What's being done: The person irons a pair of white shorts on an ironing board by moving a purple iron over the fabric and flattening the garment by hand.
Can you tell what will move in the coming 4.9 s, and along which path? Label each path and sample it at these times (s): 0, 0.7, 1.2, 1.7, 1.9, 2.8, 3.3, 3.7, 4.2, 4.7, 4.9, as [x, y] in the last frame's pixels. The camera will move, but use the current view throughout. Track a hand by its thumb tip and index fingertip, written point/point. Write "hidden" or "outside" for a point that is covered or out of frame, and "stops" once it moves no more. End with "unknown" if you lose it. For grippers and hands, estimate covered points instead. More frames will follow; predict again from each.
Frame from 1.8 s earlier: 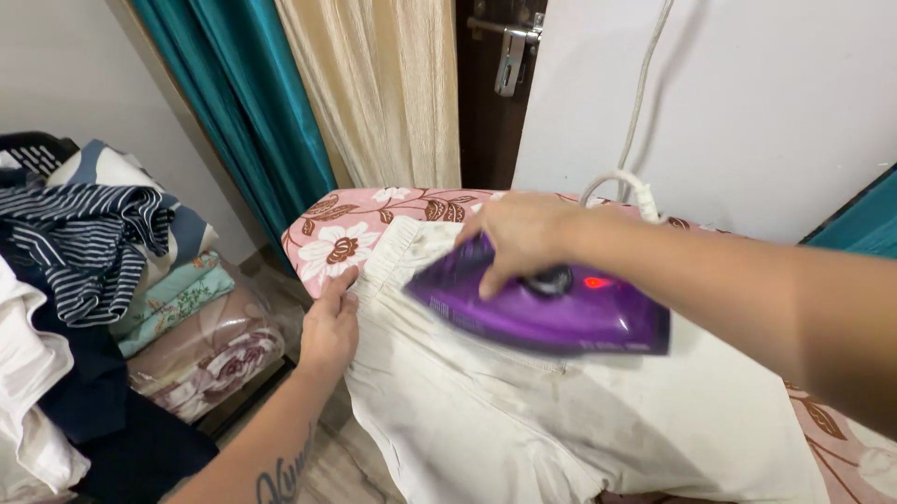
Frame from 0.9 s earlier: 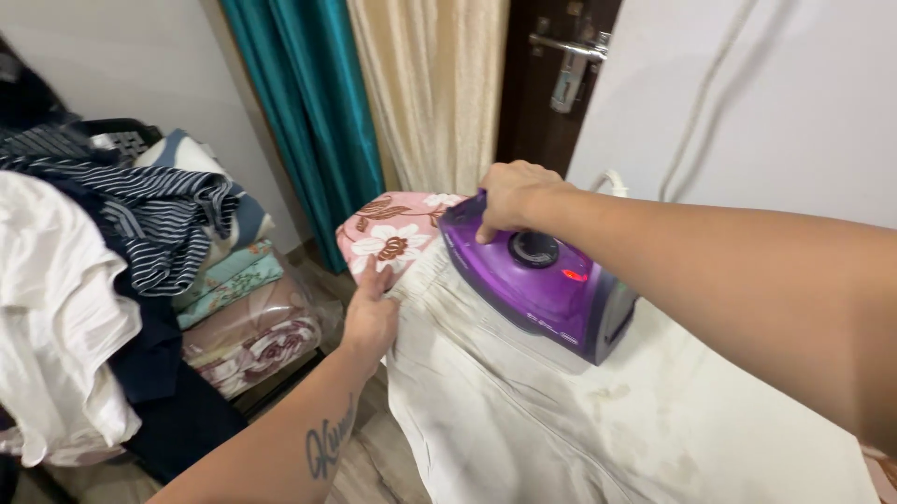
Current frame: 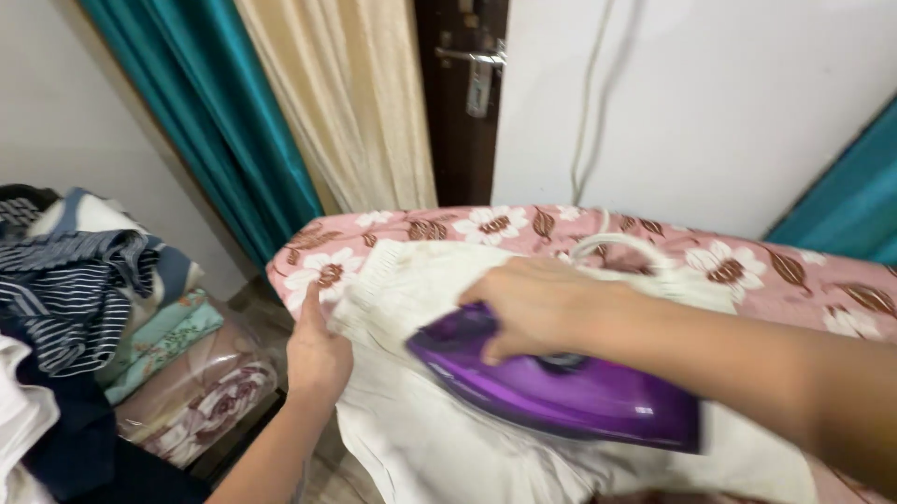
purple steam iron: [561, 381] [831, 402] [850, 363] [708, 461] [579, 462] [692, 362] [604, 388] [524, 393] [505, 310] [496, 292] [499, 284]
left hand: [337, 342]/[315, 286] outside outside [439, 330]/[439, 314] [419, 313]/[413, 296] [423, 346]/[413, 312] [354, 317]/[350, 303] [377, 301]/[361, 294] [370, 287]/[361, 288] [363, 293]/[361, 289] [366, 303]/[366, 292]
right hand: [497, 367]/[468, 302] [784, 392]/[707, 327] [771, 332]/[738, 265] [661, 467]/[583, 391] [537, 463]/[487, 388] [644, 358]/[596, 299] [542, 384]/[497, 320] [469, 374]/[451, 312] [451, 292]/[439, 241] [449, 283]/[432, 235] [438, 258]/[442, 217]

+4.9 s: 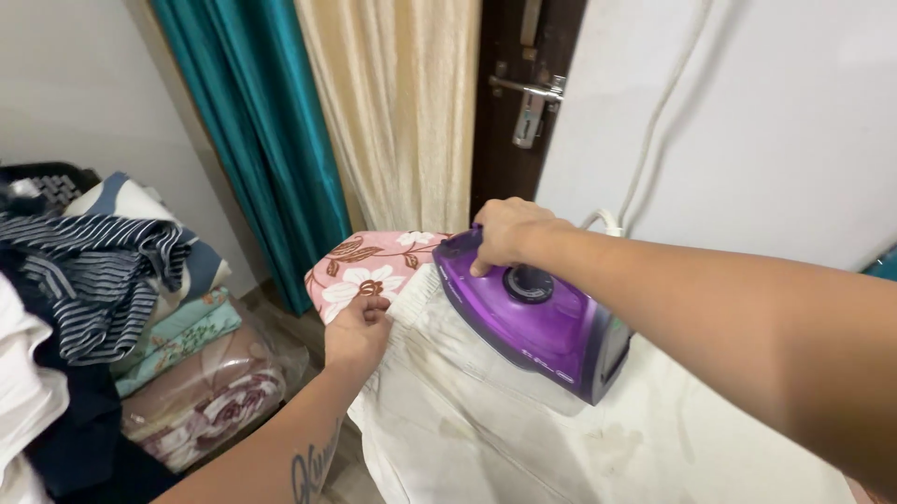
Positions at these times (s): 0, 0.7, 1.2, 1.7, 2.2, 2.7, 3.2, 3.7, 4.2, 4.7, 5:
purple steam iron: [533, 311] [655, 449] outside [888, 430] outside outside outside [664, 386] [614, 405] [509, 329] [474, 348]
left hand: [384, 313]/[383, 300] [380, 296]/[359, 260] outside outside [519, 438]/[506, 385] [481, 417]/[440, 375] [477, 414]/[437, 375] [462, 408]/[430, 370] [386, 347]/[374, 314] [368, 336]/[358, 303] [371, 333]/[351, 295]
right hand: [473, 277]/[478, 234] [587, 433]/[541, 350] [824, 387]/[789, 312] [822, 407]/[767, 330] outside/[794, 444] outside/[722, 470] [859, 472]/[775, 384] [618, 372]/[583, 309] [568, 408]/[516, 341] [451, 309]/[443, 265] [423, 322]/[419, 268]

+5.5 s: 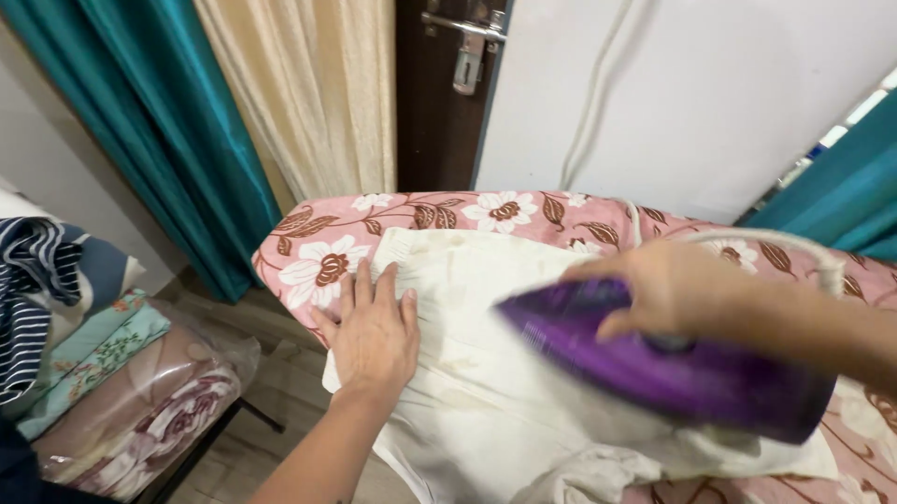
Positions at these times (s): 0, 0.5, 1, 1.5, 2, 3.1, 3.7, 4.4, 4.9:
purple steam iron: [673, 357] [623, 388] [848, 427] [887, 361] [819, 483] [612, 364] [505, 310] [521, 325] [532, 357]
left hand: [409, 296]/[390, 265] [403, 297]/[391, 276] [592, 407]/[578, 354] [852, 503]/[842, 497] [618, 406]/[585, 372] [413, 393]/[377, 350] [349, 325]/[333, 310] [329, 333]/[311, 303] [335, 349]/[300, 333]
right hand: [605, 339]/[565, 275] [584, 400]/[530, 336] [804, 417]/[711, 354] [832, 354]/[751, 298] [774, 495]/[680, 417] [552, 369]/[498, 310] [449, 300]/[424, 239] [485, 296]/[451, 229] [504, 310]/[464, 260]

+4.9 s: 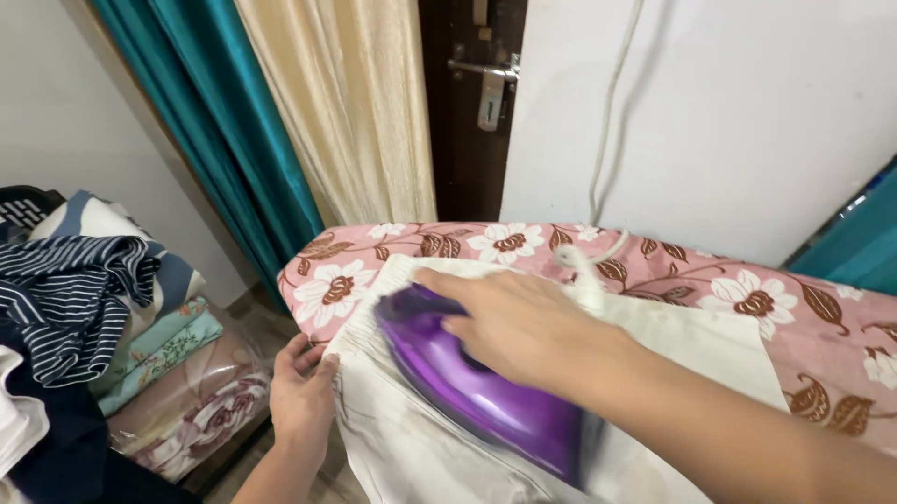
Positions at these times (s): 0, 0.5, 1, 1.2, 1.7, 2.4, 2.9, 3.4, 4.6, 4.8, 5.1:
purple steam iron: [488, 381] [515, 325] outside [845, 473] [878, 422] outside [841, 475] [804, 410] [546, 316] [614, 398] [859, 452]
left hand: [333, 354]/[307, 335] [343, 352]/[316, 330] [501, 390]/[486, 334] [530, 399]/[512, 348] [522, 395]/[500, 349] [521, 385]/[493, 346] [520, 390]/[492, 351] [428, 370]/[396, 333] [351, 358]/[335, 336] [398, 346]/[365, 317] [509, 364]/[483, 321]
right hand: [463, 331]/[437, 281] [483, 270]/[466, 225] [775, 483]/[722, 366] [759, 427]/[752, 364] [797, 401]/[744, 341] [806, 489]/[717, 404] [842, 498]/[729, 430] [730, 406]/[656, 339] [482, 301]/[476, 263] [546, 386]/[516, 326] [781, 430]/[713, 353]

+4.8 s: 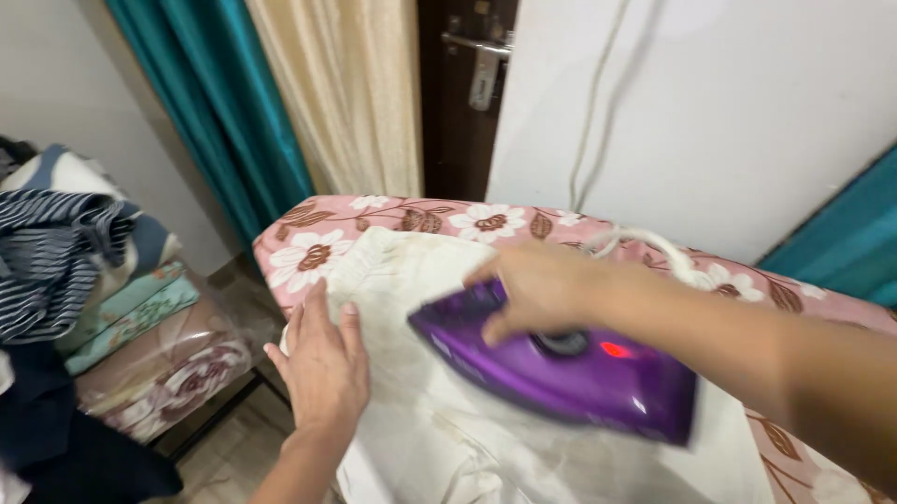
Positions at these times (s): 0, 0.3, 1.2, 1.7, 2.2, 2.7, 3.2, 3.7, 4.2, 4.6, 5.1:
purple steam iron: [561, 357] [785, 406] [809, 401] [618, 370] [506, 316] [426, 266] [698, 440] [655, 439] [832, 341] [797, 475] [821, 495]
left hand: [356, 309]/[325, 281] [468, 328]/[445, 287] [462, 326]/[440, 292] [385, 314]/[364, 284] [352, 325]/[314, 292] [352, 333]/[309, 301] [349, 331]/[312, 297] [367, 341]/[327, 307] [456, 362]/[423, 324] [433, 356]/[395, 319] [425, 351]/[387, 307]
right hand: [495, 345]/[472, 289] [715, 387]/[661, 317] [721, 364]/[686, 297] [588, 373]/[525, 318] [457, 318]/[418, 267] [368, 244]/[371, 201] [642, 433]/[581, 372] [600, 437]/[538, 363] [760, 321]/[720, 255] [721, 478]/[627, 409] [751, 456]/[687, 377]

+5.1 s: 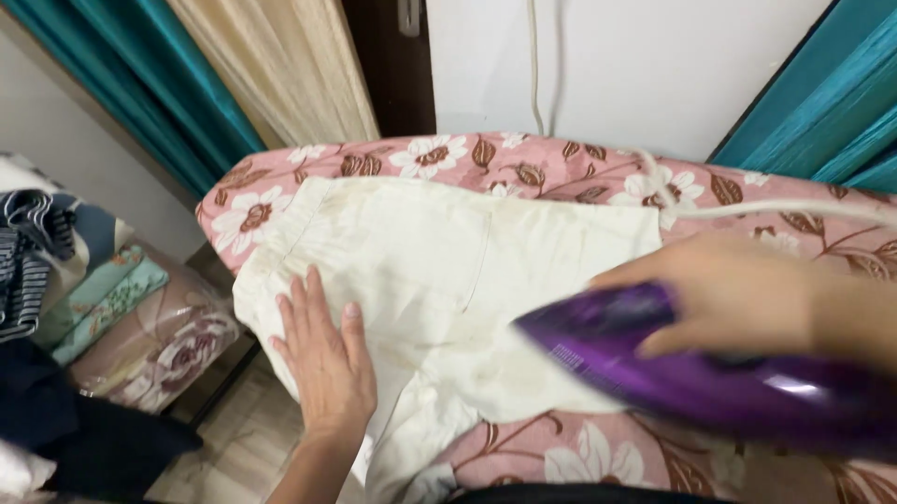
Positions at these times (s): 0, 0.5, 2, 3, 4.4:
purple steam iron: [722, 371] [829, 218] [686, 271] stops
white shorts: [435, 301] [461, 310] [402, 276] [400, 276] [415, 273]
left hand: [353, 307]/[312, 271] [506, 439]/[506, 377] [376, 325]/[347, 284] [391, 382]/[425, 370] [395, 327]/[359, 278]
right hand: [663, 349]/[610, 287] [799, 291]/[835, 232] [466, 248]/[490, 212] [461, 249]/[464, 224] [427, 279]/[446, 268]

